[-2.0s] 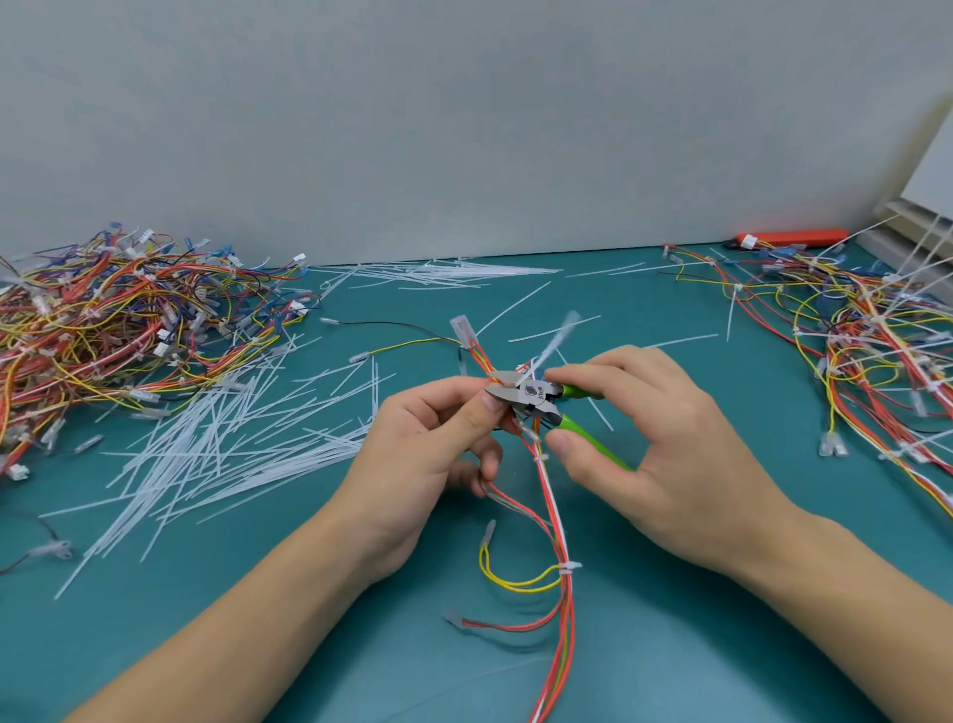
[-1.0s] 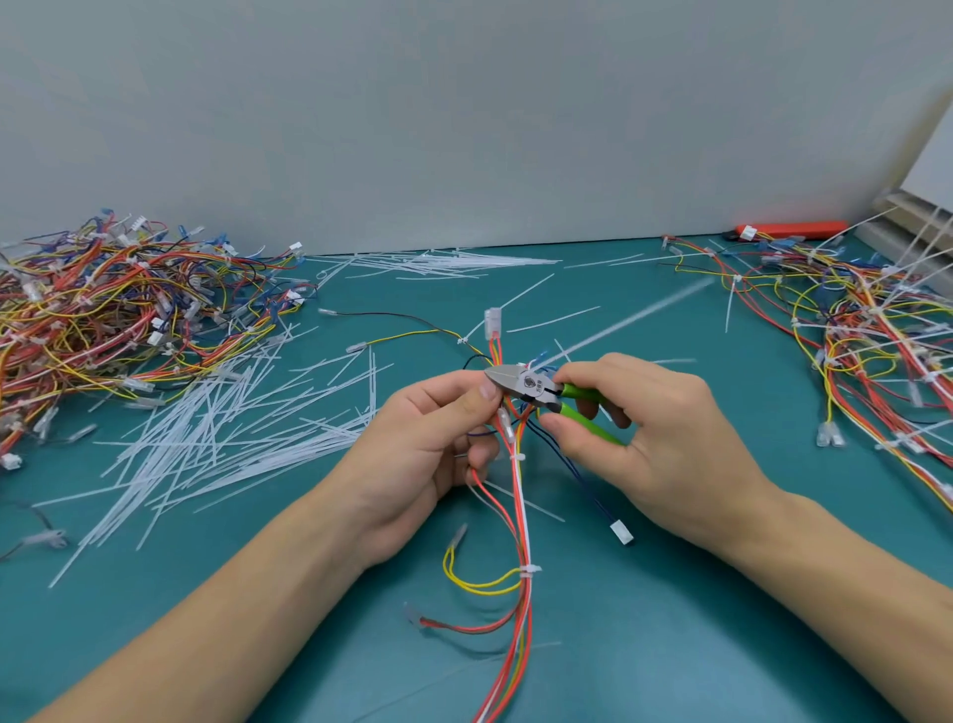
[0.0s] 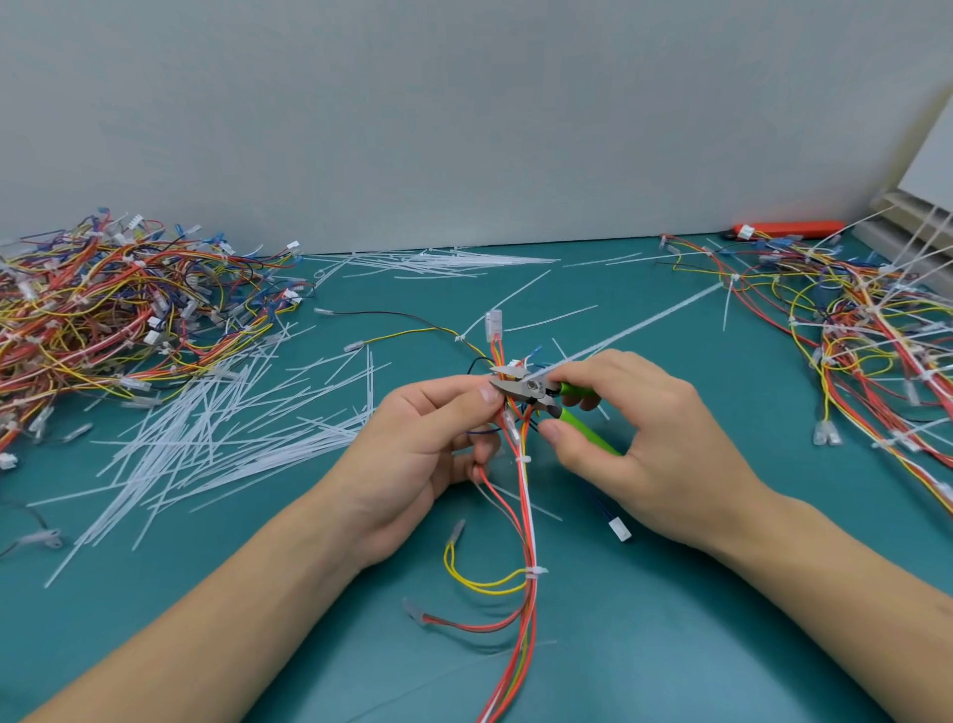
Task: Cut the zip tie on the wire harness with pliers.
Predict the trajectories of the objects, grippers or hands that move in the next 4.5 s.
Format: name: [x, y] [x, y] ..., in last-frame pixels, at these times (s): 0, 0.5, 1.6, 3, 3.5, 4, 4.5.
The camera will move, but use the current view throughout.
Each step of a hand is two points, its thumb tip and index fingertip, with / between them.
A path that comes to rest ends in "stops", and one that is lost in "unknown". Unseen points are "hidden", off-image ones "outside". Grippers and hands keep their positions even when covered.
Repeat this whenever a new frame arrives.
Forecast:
right hand: [550, 424]/[544, 384] [549, 417]/[547, 395] [542, 423]/[543, 394] [534, 421]/[568, 435] [541, 420]/[547, 410] [539, 419]/[564, 432] [535, 424]/[541, 415]

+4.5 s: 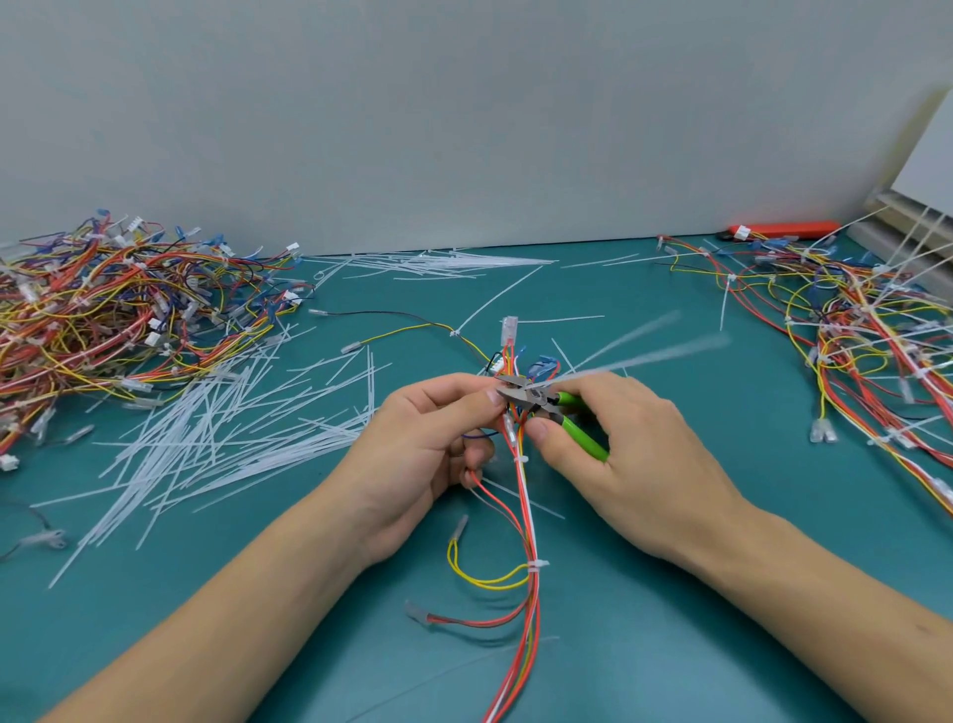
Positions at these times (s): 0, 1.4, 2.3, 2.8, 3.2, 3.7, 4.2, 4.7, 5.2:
red and yellow wire harness with zip ties: [520, 459] [521, 460] [521, 461] [525, 468] [527, 467] [526, 466] [532, 470] stops
left hand: [504, 399]/[520, 398] [503, 399]/[520, 399] [507, 403]/[519, 403] [512, 409]/[522, 414] [512, 406]/[523, 408] [511, 406]/[523, 408] [517, 408]/[526, 416] [514, 414]/[528, 410] [522, 417]/[531, 423]
right hand: [536, 422]/[541, 414] [541, 418]/[541, 408] [546, 423]/[539, 405] [559, 425]/[595, 436] [550, 436]/[550, 424] [554, 434]/[549, 404] [566, 430]/[601, 440] [562, 434]/[545, 409] [570, 431]/[598, 441]

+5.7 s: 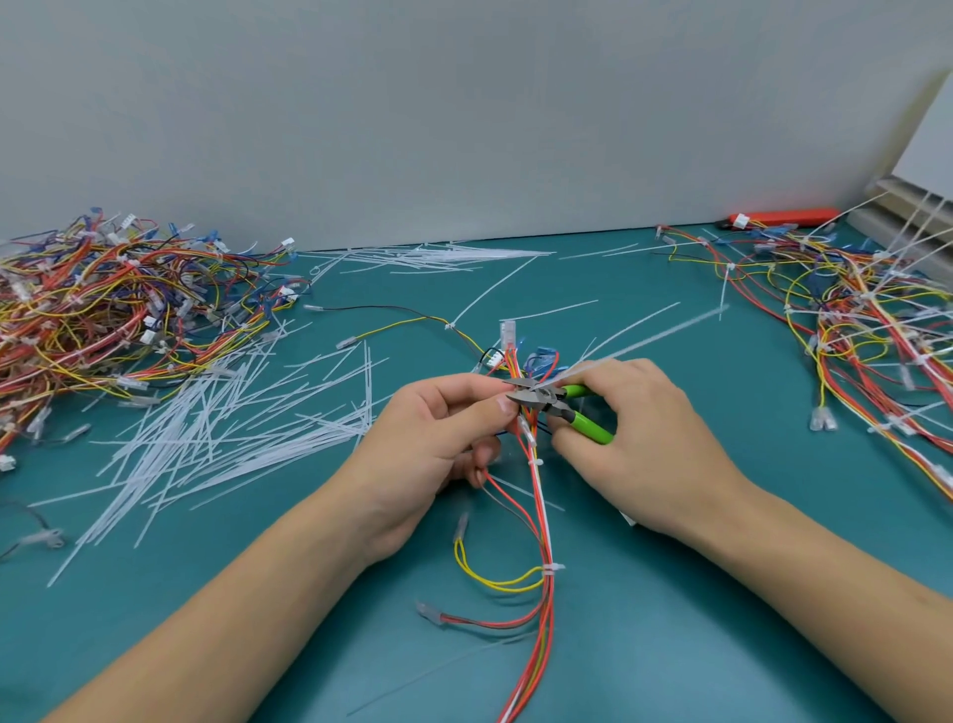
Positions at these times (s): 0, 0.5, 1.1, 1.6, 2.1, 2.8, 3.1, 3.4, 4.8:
right hand: [557, 427]/[543, 400] [567, 421]/[601, 424] [566, 424]/[537, 388] [566, 423]/[603, 429] [562, 424]/[543, 400] [562, 419]/[573, 427] [562, 420]/[596, 435] [560, 417]/[556, 416] [560, 423]/[539, 412]

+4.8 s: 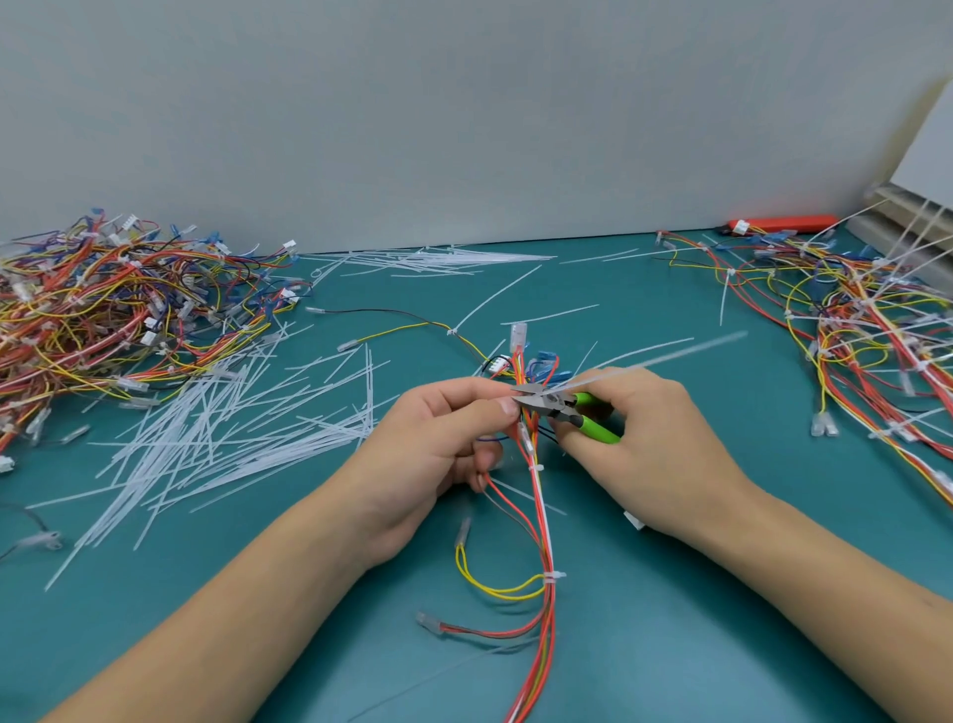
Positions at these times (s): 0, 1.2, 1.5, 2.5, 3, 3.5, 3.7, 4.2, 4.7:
right hand: [562, 427]/[542, 416] [566, 431]/[551, 431] [570, 428]/[546, 422] [564, 423]/[584, 436] [574, 427]/[565, 432] [572, 426]/[587, 436] [569, 424]/[587, 438] [566, 430]/[547, 413] [567, 430]/[604, 437]

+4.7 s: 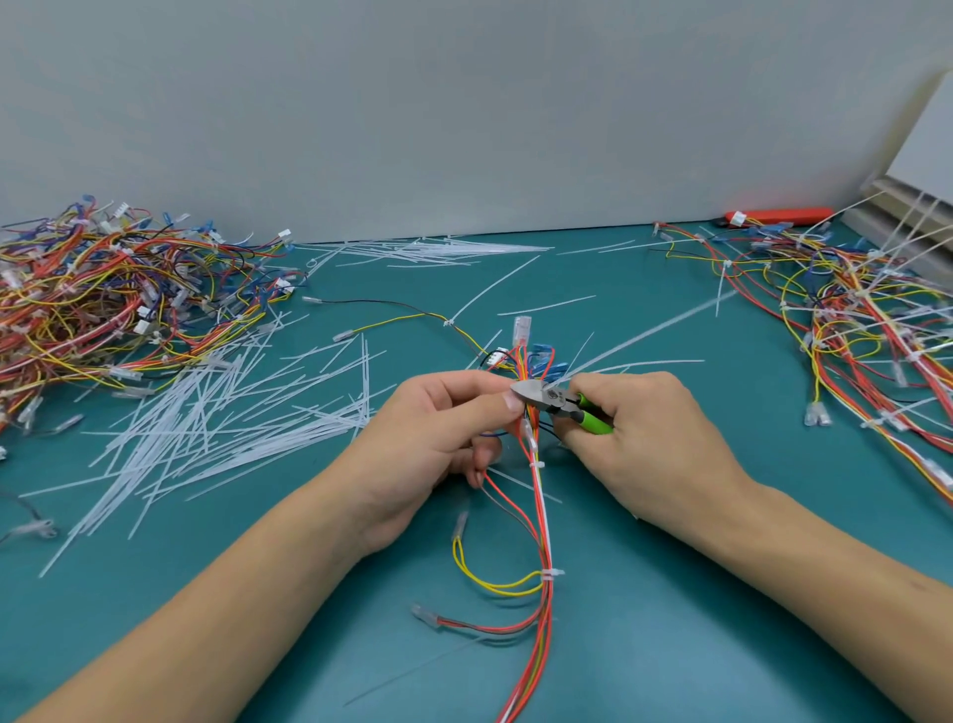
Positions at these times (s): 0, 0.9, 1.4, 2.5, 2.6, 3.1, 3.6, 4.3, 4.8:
right hand: [563, 420]/[599, 426] [557, 409]/[570, 426] [565, 420]/[606, 428] [562, 420]/[613, 431] [565, 419]/[612, 430] [569, 421]/[554, 417] [567, 422]/[607, 428] [565, 421]/[543, 396] [567, 422]/[606, 429]

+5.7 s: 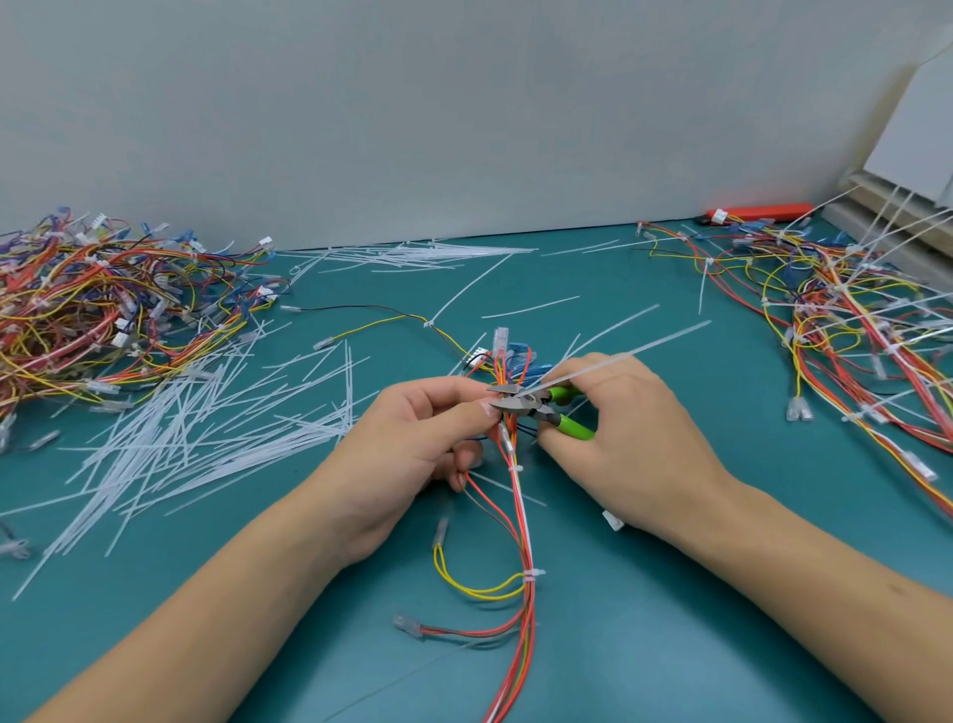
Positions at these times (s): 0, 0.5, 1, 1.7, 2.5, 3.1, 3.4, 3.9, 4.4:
right hand: [545, 425]/[535, 412] [552, 427]/[572, 433] [548, 424]/[528, 404] [549, 423]/[580, 435] [550, 425]/[572, 434] [546, 424]/[532, 412] [545, 424]/[542, 424] [550, 424]/[576, 438] [546, 422]/[532, 416]

